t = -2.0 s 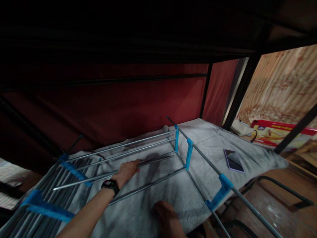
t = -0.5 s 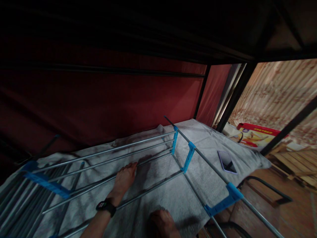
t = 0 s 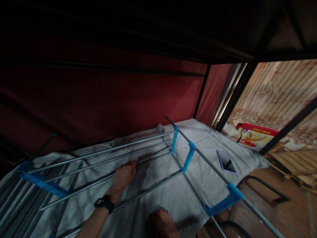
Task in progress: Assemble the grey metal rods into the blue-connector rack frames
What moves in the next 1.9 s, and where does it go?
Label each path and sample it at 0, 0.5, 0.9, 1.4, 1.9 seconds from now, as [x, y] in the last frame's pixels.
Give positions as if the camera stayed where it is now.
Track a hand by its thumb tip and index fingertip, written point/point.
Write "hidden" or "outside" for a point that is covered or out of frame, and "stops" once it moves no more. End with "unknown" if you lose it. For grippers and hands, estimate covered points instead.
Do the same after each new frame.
grey metal rod: [120, 172] [120, 171] [120, 168] [127, 171] [124, 168]
right hand: [154, 224]/[149, 221] [153, 225]/[149, 221] [153, 228]/[149, 221] [172, 172]/[174, 161] [174, 150]/[171, 145]

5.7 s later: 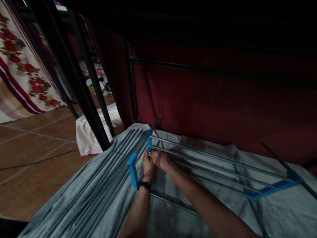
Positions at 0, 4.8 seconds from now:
grey metal rod: [191, 168] [194, 174]
metal rack frame with blue connectors: [186, 182] [190, 186]
right hand: [148, 154]/[150, 155] [154, 159]/[152, 159]

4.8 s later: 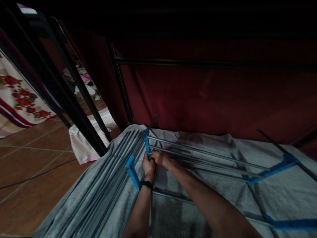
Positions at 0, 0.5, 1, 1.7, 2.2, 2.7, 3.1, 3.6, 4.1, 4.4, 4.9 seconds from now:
grey metal rod: [193, 168] [193, 168] [193, 165] [195, 167] [197, 167] [203, 168] [202, 161] [201, 158] [200, 158] [200, 159] [202, 169]
metal rack frame with blue connectors: [191, 180] hidden hidden [193, 175] [196, 175] [200, 174] [202, 173] [203, 172] [203, 173] [202, 173] [207, 175]
right hand: [152, 158]/[151, 158] [167, 173]/[162, 160] [239, 227]/[233, 207] [252, 196]/[259, 185] [257, 182]/[263, 172] [255, 174]/[261, 168] [259, 171]/[262, 166] [264, 170]/[264, 162] [263, 171]/[267, 162] [260, 172]/[266, 162] [272, 165]/[273, 154]

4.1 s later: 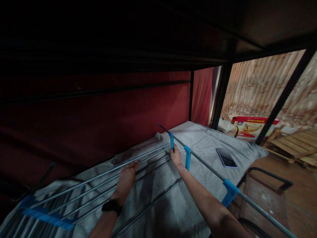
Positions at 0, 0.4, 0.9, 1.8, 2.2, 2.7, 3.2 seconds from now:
grey metal rod: [131, 174] [131, 174] [134, 182] stops
left hand: [130, 172]/[139, 161] [130, 172]/[139, 161] [139, 162]/[141, 155] [142, 154]/[145, 148] stops

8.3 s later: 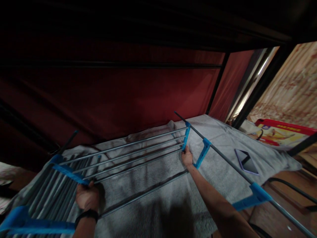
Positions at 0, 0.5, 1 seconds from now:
right hand: [184, 153]/[185, 145] [183, 153]/[183, 145] [186, 137]/[186, 132]

